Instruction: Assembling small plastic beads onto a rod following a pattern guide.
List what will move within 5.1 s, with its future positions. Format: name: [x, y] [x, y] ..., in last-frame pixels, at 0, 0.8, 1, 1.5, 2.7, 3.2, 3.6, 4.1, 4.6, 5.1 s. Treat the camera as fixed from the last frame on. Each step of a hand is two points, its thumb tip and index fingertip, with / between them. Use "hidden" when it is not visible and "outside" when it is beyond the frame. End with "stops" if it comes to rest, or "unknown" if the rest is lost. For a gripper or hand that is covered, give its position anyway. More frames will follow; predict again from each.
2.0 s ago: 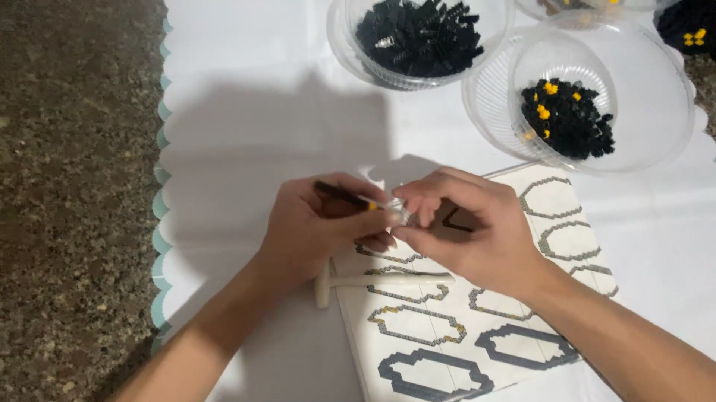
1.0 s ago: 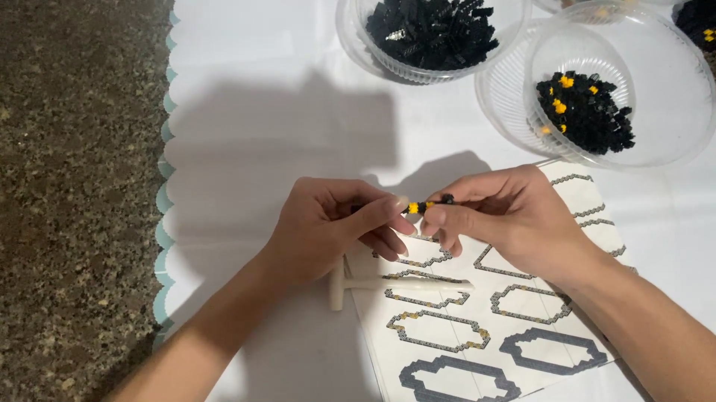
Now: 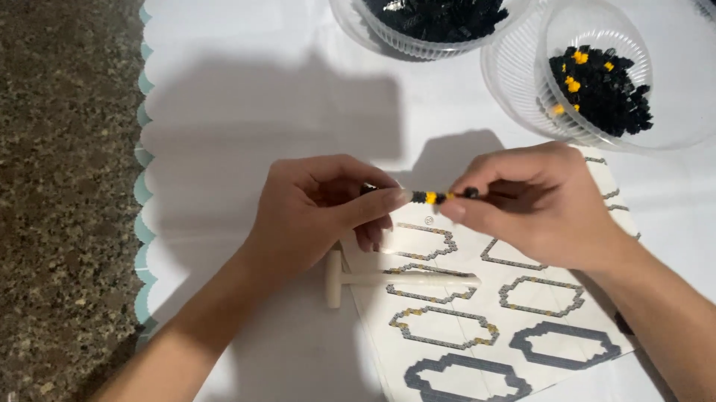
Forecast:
black and yellow brick strip: [421, 197] [447, 227] [445, 226] [444, 228] [444, 232] stops
left hand: [400, 202]/[398, 195] [400, 245]/[402, 205] [407, 234]/[397, 221] [405, 232]/[392, 223] [409, 237]/[410, 223] stops
right hand: [445, 208]/[440, 208] [464, 235]/[473, 232] [466, 234]/[476, 233] [474, 228]/[472, 241] [468, 256]/[480, 240] [482, 222]/[478, 243] [464, 228]/[483, 239] [475, 229]/[477, 244] [487, 221]/[477, 238] [498, 226]/[467, 238]

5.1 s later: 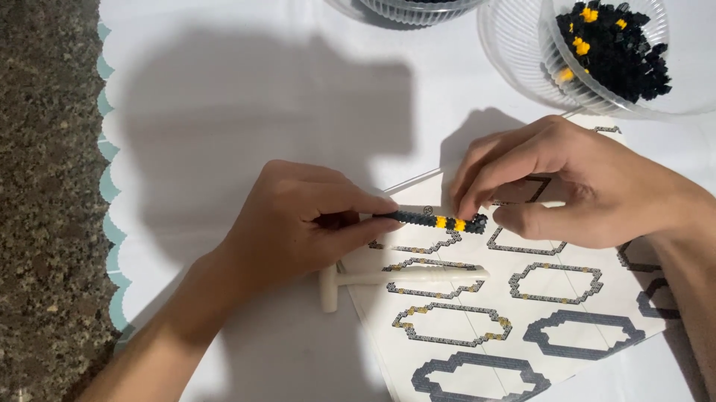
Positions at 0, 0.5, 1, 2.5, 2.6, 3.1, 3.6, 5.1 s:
black and yellow brick strip: [432, 221] [431, 219] [427, 219] [429, 213] [430, 212] [387, 218] [354, 206] [346, 233]
left hand: [393, 227]/[394, 211] [396, 226]/[392, 212] [395, 225]/[393, 206] [393, 223]/[392, 200] [392, 221]/[389, 204] [429, 241]/[436, 196] [415, 220]/[429, 203] [424, 229]/[432, 251]
right hand: [495, 209]/[461, 224] [475, 224]/[462, 225] [474, 223]/[455, 220] [463, 213]/[477, 218] [468, 219]/[490, 223] [424, 254]/[458, 245] outside [425, 255]/[442, 215]

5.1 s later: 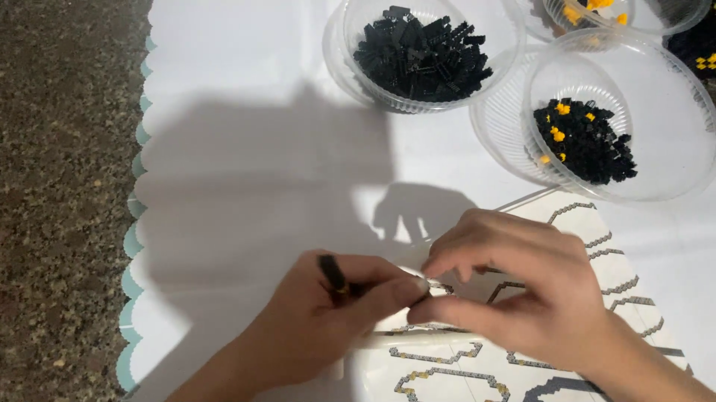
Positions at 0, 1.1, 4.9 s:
black and yellow brick strip: [345, 288] [312, 267] hidden
left hand: [413, 289]/[420, 310] [383, 263]/[406, 288] outside
right hand: [412, 313]/[428, 278] [479, 197]/[491, 189] unknown

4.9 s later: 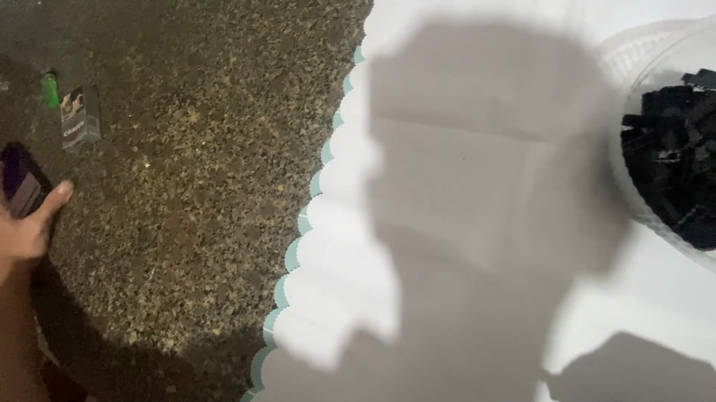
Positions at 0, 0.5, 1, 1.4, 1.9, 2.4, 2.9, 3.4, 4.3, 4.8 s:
black and yellow brick strip: hidden outside [602, 394] outside outside [576, 400] outside outside outside outside

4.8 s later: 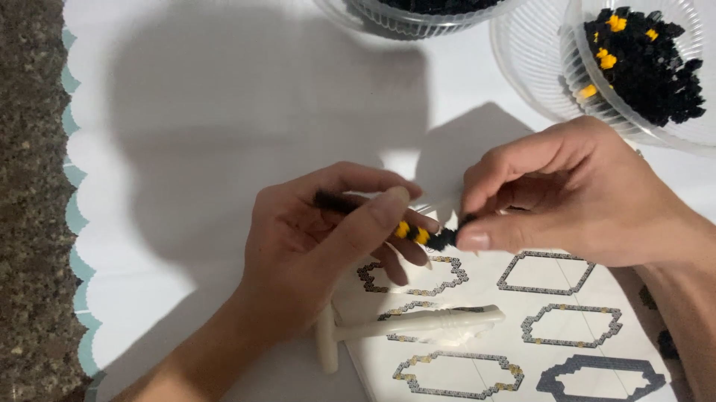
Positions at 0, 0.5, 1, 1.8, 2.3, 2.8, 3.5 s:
black and yellow brick strip: [392, 226] [407, 223] [436, 228] [454, 262] [451, 253] [465, 225] [468, 236]
short black brick piece: [465, 224] [480, 220] [515, 209] [520, 249] [510, 242] [528, 236] [554, 227]
left hand: [401, 213]/[417, 203] [403, 211]/[421, 214] [415, 221]/[427, 249] [418, 269]/[413, 257] [417, 269]/[412, 245] [404, 220]/[407, 197] [408, 245]/[407, 223]
right hand: [469, 243]/[466, 214] [483, 239]/[464, 228] [487, 243]/[480, 235] [470, 284]/[481, 266] [429, 264]/[445, 256] [447, 249]/[460, 213] [616, 60]/[611, 51]

